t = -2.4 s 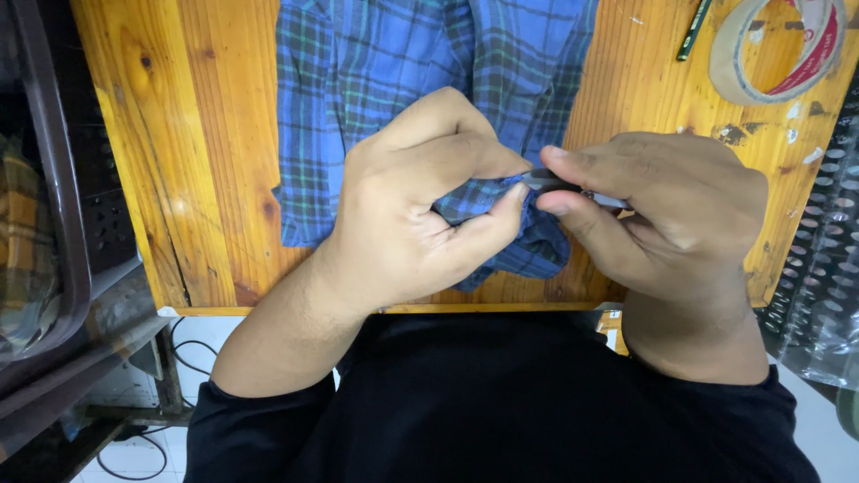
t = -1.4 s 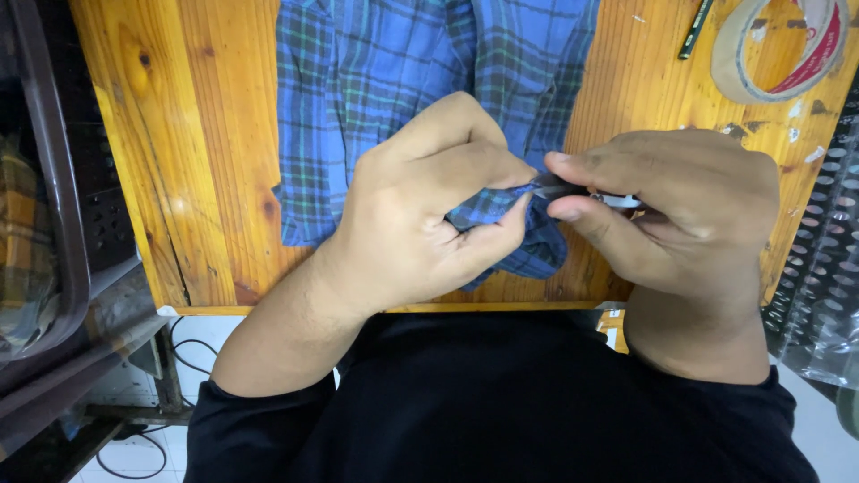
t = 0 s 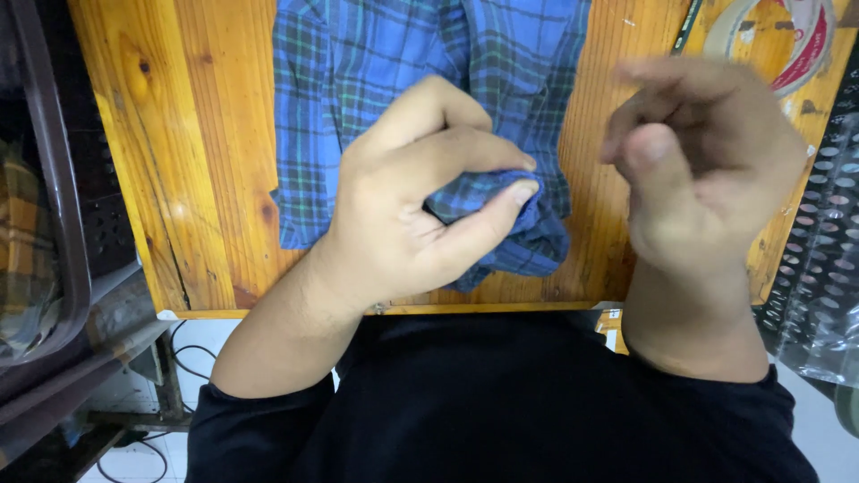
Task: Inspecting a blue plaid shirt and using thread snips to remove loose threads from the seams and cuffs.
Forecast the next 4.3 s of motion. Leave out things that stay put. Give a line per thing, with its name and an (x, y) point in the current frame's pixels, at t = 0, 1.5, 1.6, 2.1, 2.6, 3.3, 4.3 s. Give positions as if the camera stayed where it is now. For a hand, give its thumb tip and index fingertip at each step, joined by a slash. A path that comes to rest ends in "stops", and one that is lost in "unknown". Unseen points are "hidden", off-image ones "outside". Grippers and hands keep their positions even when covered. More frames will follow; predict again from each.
blue plaid shirt: (429, 70) (444, 103) (443, 95) (455, 78) (444, 78) (442, 72) (428, 78)
black thread snips: hidden (588, 138) (604, 130) (664, 128) (668, 138) (685, 141) (581, 186)
left hand: (531, 181)/(525, 165) (544, 269)/(550, 248) (546, 282)/(552, 261) (579, 209)/(554, 192) (555, 180)/(532, 175) (514, 176)/(512, 179) (485, 157)/(485, 163)
right hand: (641, 131)/(632, 69) (514, 159)/(516, 120) (521, 154)/(523, 88) (580, 162)/(596, 45) (564, 175)/(604, 55) (572, 166)/(625, 66) (536, 188)/(586, 145)

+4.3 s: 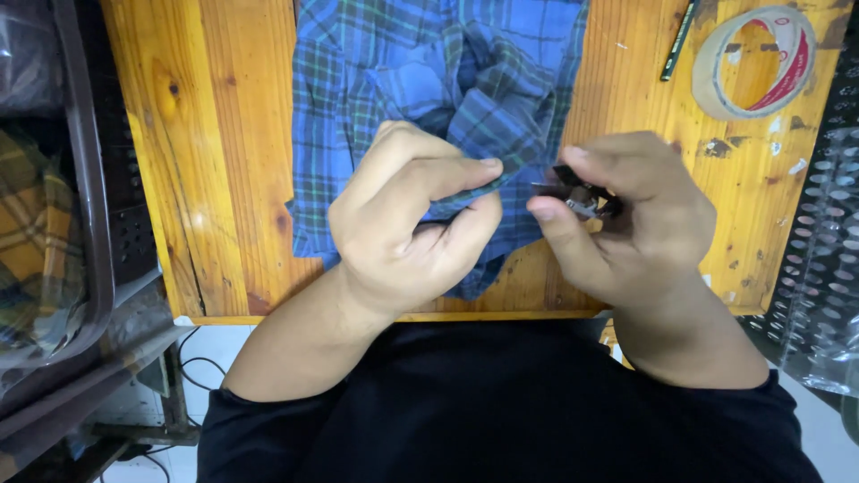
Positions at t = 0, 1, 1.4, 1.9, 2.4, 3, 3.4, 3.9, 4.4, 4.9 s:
black thread snips: (577, 193) (536, 191) (532, 190) (551, 183) (599, 228) (584, 225) (672, 190) (696, 174) (624, 215) (589, 202)
left hand: (488, 166)/(487, 171) (502, 173)/(496, 172) (500, 175)/(494, 170) (491, 173)/(497, 166) (519, 186)/(515, 176) (531, 202)/(533, 188) (509, 179)/(523, 182) (499, 170)/(518, 169) (506, 176)/(519, 174) (504, 177)/(522, 172)
right hand: (535, 196)/(580, 155) (524, 200)/(549, 177) (525, 201)/(546, 177) (543, 192)/(564, 163) (523, 188)/(548, 181) (554, 189)/(564, 206) (626, 173)/(638, 201) (651, 155)/(644, 155) (542, 182)/(560, 177) (563, 167)/(574, 174)

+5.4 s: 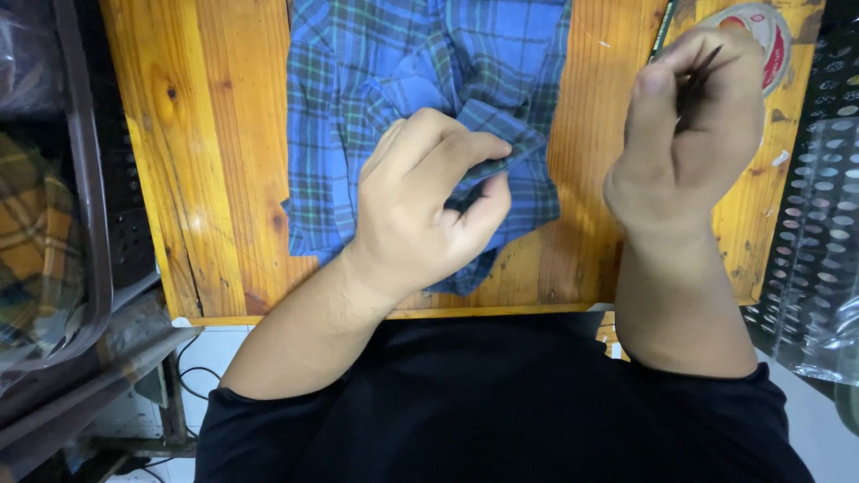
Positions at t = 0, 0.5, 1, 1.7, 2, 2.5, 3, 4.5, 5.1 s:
blue plaid shirt: (427, 91) (425, 91) (425, 94) (424, 95) (422, 95) (427, 88) (424, 88) (451, 107) (456, 120)
black thread snips: (693, 86) (619, 164) (577, 178) (533, 172) (613, 120) (642, 136) (617, 161) (770, 117) hidden
left hand: (490, 163)/(500, 155) (510, 159)/(499, 149) (500, 156)/(502, 144) (486, 157)/(497, 147) (499, 153)/(496, 139) (493, 141)/(500, 119) (481, 154)/(493, 118) (481, 154)/(437, 48) (481, 158)/(450, 63)
right hand: (665, 63)/(659, 76) (545, 152)/(560, 117) (512, 151)/(526, 141) (524, 157)/(529, 150) (598, 101)/(592, 111) (586, 120)/(562, 94) (555, 148)/(551, 153) (840, 75)/(793, 51) unknown

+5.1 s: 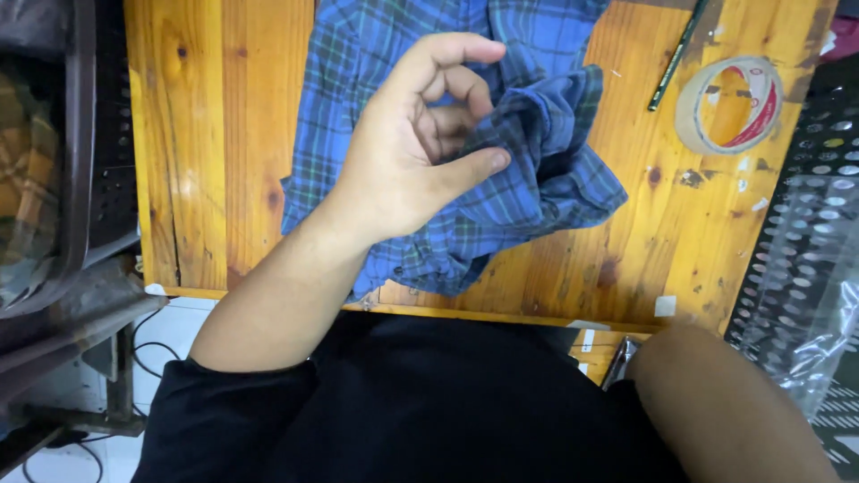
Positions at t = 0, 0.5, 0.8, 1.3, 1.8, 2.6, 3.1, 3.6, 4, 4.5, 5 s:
blue plaid shirt: (494, 118) (447, 82) (437, 81) (450, 108) (470, 99) (465, 74) (469, 103) (472, 94) (464, 97) (472, 83) (465, 102)
black thread snips: hidden hidden hidden (617, 157) (656, 148) (629, 129) (626, 163) (612, 175) (631, 164) (621, 177) (630, 195)
left hand: (511, 159)/(499, 61) (488, 159)/(527, 127) (497, 208)/(502, 186) (480, 135)/(492, 59) (530, 223)/(542, 184) (504, 176)/(495, 131) (486, 184)/(502, 65) (537, 213)/(536, 157) (515, 202)/(517, 174) (514, 171)/(528, 141) (529, 198)/(535, 171)

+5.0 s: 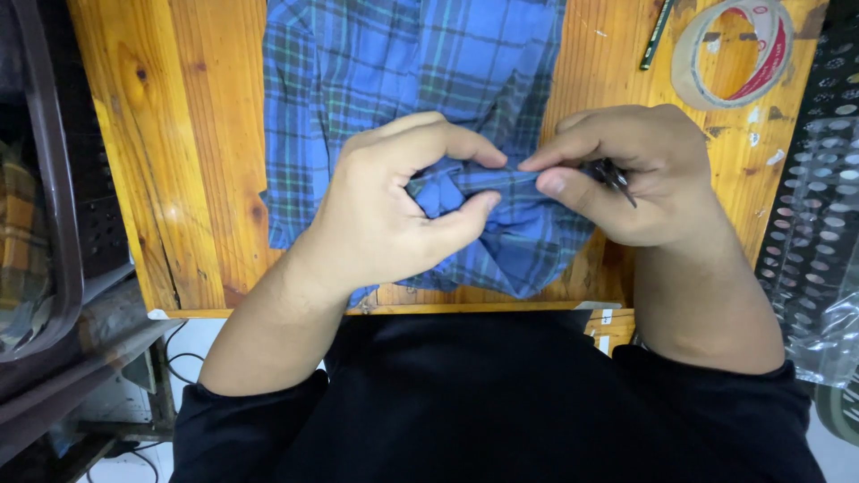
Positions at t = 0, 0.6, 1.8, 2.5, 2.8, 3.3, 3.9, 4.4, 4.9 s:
blue plaid shirt: (416, 97) (415, 101) (411, 89) (407, 81) stops
black thread snips: (611, 176) (599, 164) (533, 216) (526, 184) stops
left hand: (498, 194)/(500, 164) (504, 190)/(498, 187) (481, 153)/(474, 152) (493, 162)/(482, 160) (492, 164)/(483, 158) stops
right hand: (538, 182)/(528, 167) (530, 166)/(538, 156) (514, 235)/(535, 175) (509, 193)/(528, 159) stops

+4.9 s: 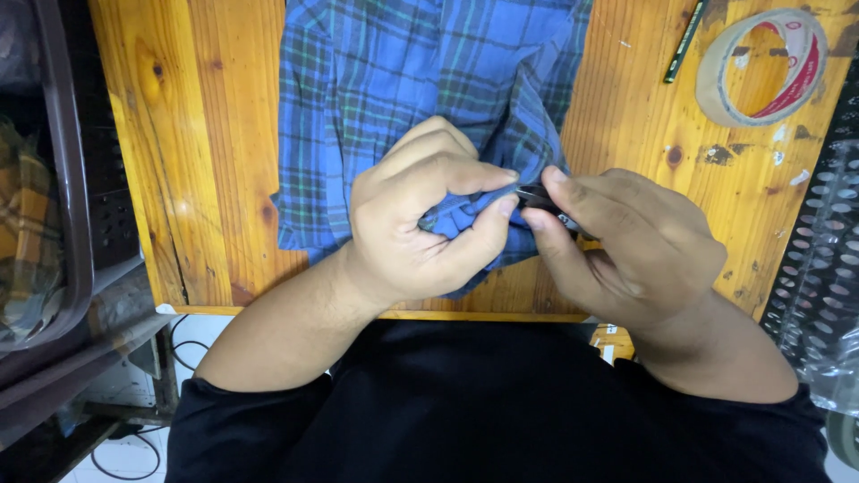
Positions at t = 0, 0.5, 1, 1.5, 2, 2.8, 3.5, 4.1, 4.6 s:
blue plaid shirt: (431, 98) (431, 98) (432, 97) (430, 98) (444, 126) (466, 107) (435, 117) (430, 128) (447, 113)
black thread snips: (549, 204) (547, 201) (549, 200) (556, 200) (546, 200) (553, 205) (606, 125) (616, 139) (635, 157)
left hand: (513, 189)/(507, 183) (513, 184)/(508, 178) (514, 182)/(508, 176) (514, 184)/(507, 178) (503, 182)/(514, 170) (436, 143)/(446, 154) (465, 162)/(436, 93) (407, 137)/(392, 131) (435, 226)/(454, 172)
right hand: (527, 206)/(552, 176) (527, 204)/(551, 174) (528, 204)/(551, 173) (532, 199)/(553, 168) (534, 204)/(556, 175) (535, 212)/(565, 172) (551, 130)/(562, 87) (554, 160)/(557, 84) (566, 222)/(564, 112)

